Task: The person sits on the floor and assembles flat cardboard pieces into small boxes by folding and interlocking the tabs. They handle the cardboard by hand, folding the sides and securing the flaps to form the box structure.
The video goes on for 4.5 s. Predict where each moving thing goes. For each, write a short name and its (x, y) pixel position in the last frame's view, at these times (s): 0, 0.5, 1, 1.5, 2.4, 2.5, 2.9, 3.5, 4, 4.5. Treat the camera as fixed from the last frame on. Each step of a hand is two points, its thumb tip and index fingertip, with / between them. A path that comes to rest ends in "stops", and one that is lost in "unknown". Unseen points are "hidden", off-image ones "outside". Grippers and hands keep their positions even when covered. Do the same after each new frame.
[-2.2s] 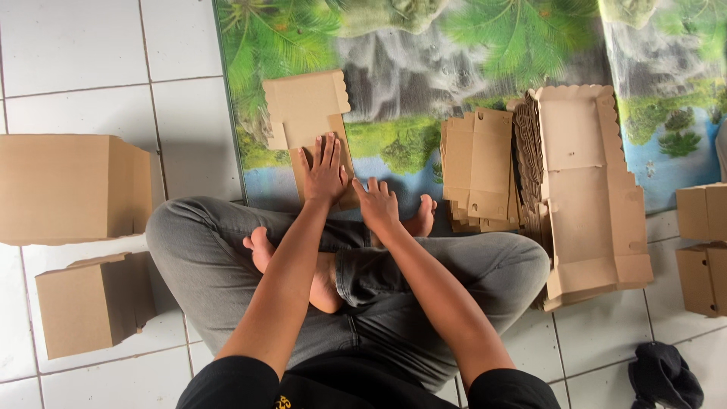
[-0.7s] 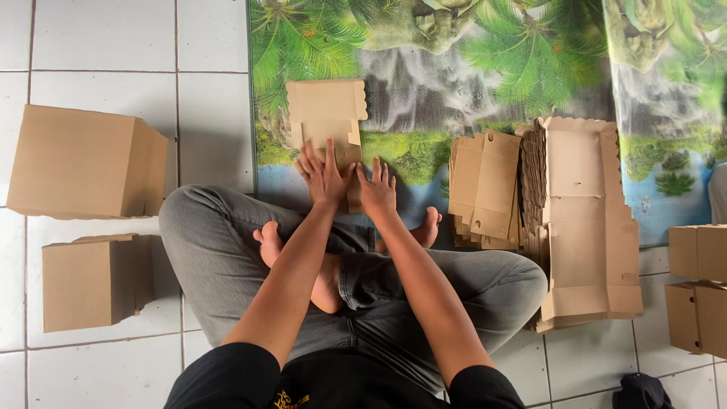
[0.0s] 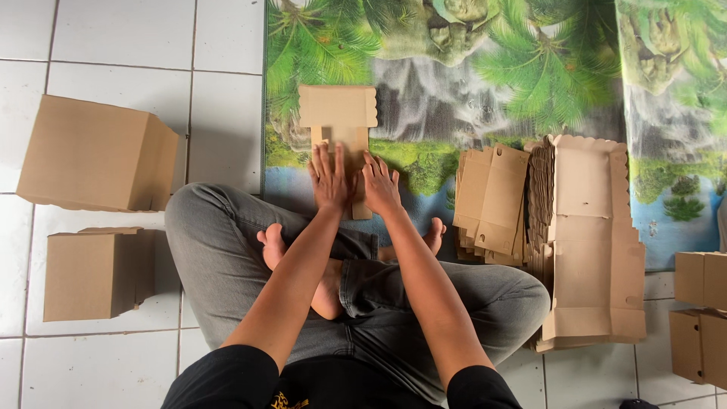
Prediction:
left hand: (358, 173)/(336, 142) (362, 176)/(354, 149) (358, 175)/(350, 148) (356, 177)/(343, 155) (356, 176)/(346, 152) (357, 176)/(349, 145) (356, 174)/(352, 148) stops
right hand: (373, 191)/(365, 176) (363, 178)/(361, 157) (360, 161)/(360, 145) (328, 150)/(312, 137) (332, 148)/(331, 124) (356, 149)/(355, 127) (362, 177)/(360, 157) (375, 237)/(371, 224) (389, 223)/(377, 204) (382, 218)/(375, 206)

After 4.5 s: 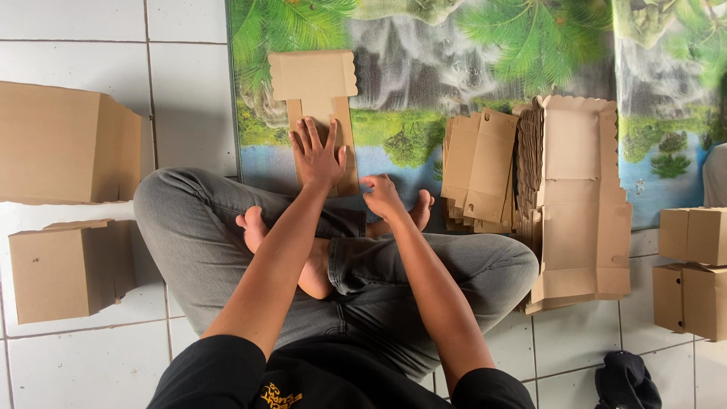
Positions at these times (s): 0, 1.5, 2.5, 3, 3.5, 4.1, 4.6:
brown cardboard box blank with scalloped lid: (318, 123) (319, 120) (333, 114) (342, 92) (333, 91) (336, 93) (328, 100)
left hand: (343, 147)/(333, 123) (344, 143)/(333, 119) (259, 99)/(254, 89) (303, 166)/(280, 141) (321, 193)/(304, 159) (313, 182)/(302, 156) (297, 169)/(284, 146)
right hand: (368, 193)/(360, 181) (363, 194)/(360, 178) (365, 181)/(361, 167) (356, 182)/(352, 167) (298, 151)/(284, 139) (274, 104)/(258, 88) (370, 98)/(357, 66)

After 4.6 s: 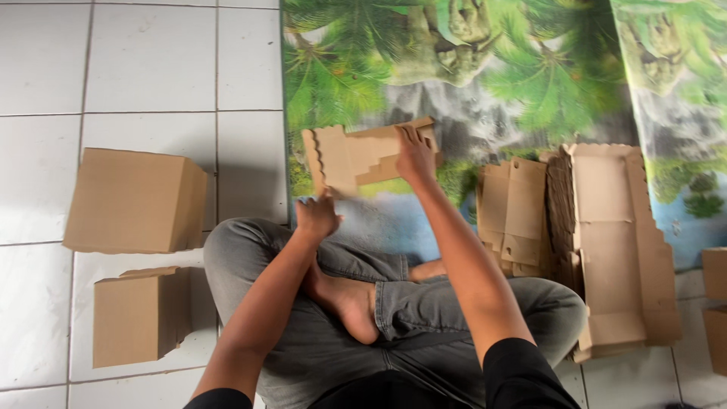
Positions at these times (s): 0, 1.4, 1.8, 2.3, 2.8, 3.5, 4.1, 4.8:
brown cardboard box blank with scalloped lid: (368, 155) (353, 170) (351, 170) (355, 171) (355, 168) (350, 164) (344, 168) (344, 173)
left hand: (340, 217)/(327, 196) (343, 221)/(334, 200) (356, 245)/(341, 202) (357, 247)/(342, 204) (344, 205)/(337, 192) (326, 194)/(315, 199) (319, 195)/(311, 200) (390, 207)/(378, 217)
right hand: (407, 153)/(395, 126) (409, 186)/(404, 185) (407, 210)/(403, 181) (389, 229)/(398, 184) (385, 212)/(393, 188) (385, 208)/(391, 205) (383, 207)/(388, 198) (382, 205)/(380, 205)

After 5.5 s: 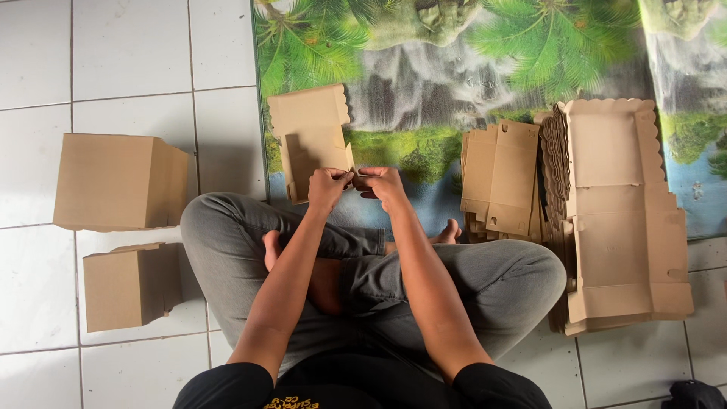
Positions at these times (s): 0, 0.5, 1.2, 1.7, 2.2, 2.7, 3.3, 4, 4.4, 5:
brown cardboard box blank with scalloped lid: (312, 144) (313, 144) (313, 145) (314, 145) (315, 148) (314, 146) (320, 146) (369, 132) (368, 130) (373, 128)
left hand: (351, 174)/(350, 176) (347, 174)/(347, 175) (348, 183)/(349, 175) (347, 184)/(348, 174) (346, 184)/(351, 175) (352, 188)/(354, 176) (355, 186)/(352, 180) (321, 167)/(316, 158) (347, 176)/(342, 176) (343, 170)/(341, 163)
right hand: (353, 180)/(359, 172) (357, 179)/(361, 173) (351, 179)/(361, 173) (350, 180)/(360, 175) (353, 181)/(355, 179) (354, 180)/(355, 180) (351, 181)/(354, 183) (412, 159)/(422, 156) (355, 179)/(361, 166) (363, 172)/(364, 163)

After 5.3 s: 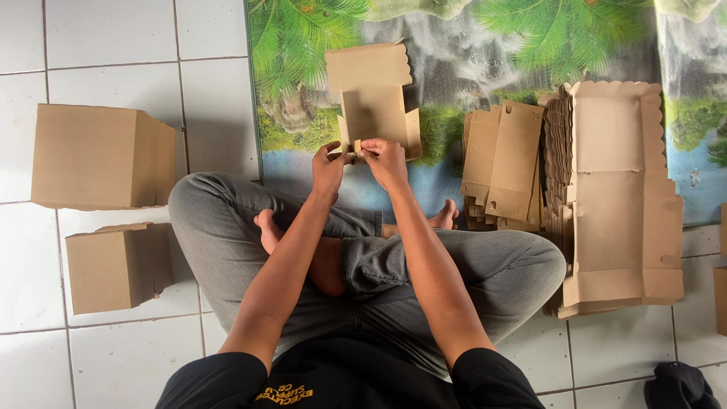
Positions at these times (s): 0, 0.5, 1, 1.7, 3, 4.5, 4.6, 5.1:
brown cardboard box blank with scalloped lid: (373, 106) (369, 105) (367, 107) (364, 109) (371, 107) (359, 122) stops
left hand: (350, 157)/(338, 143) (353, 158)/(342, 145) (355, 159)/(344, 148) (353, 163)/(344, 155) (350, 158)/(349, 154) (332, 140)/(313, 128) (325, 145)/(314, 126) (329, 148)/(318, 121)
right hand: (361, 153)/(361, 144) (358, 153)/(358, 145) (357, 155)/(355, 146) (363, 165)/(351, 154) (362, 158)/(353, 149) (385, 145)/(400, 127) (395, 147)/(400, 126) (393, 153)/(394, 125)

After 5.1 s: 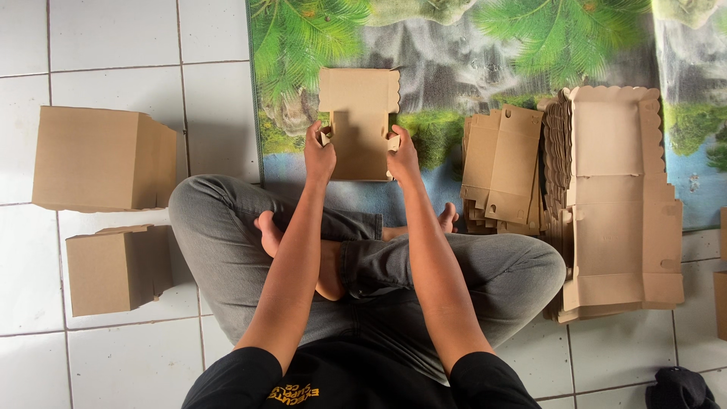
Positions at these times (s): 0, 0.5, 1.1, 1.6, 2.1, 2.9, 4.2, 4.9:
brown cardboard box blank with scalloped lid: (359, 126) (358, 128) (359, 141) (359, 145) (358, 146) (357, 144) (334, 154) (332, 153)
left hand: (328, 149)/(318, 122) (331, 159)/(320, 123) (336, 131)/(329, 140) (335, 136)/(332, 148) (333, 137)/(334, 148) (334, 134)/(334, 138) (368, 152)/(366, 152) (357, 151)/(361, 151)
right hand: (392, 154)/(393, 127) (393, 157)/(393, 130) (380, 131)/(388, 134) (380, 135)/(383, 137) (380, 137)/(384, 141) (381, 136)/(381, 138) (367, 142)/(365, 147) (371, 154)/(373, 145)

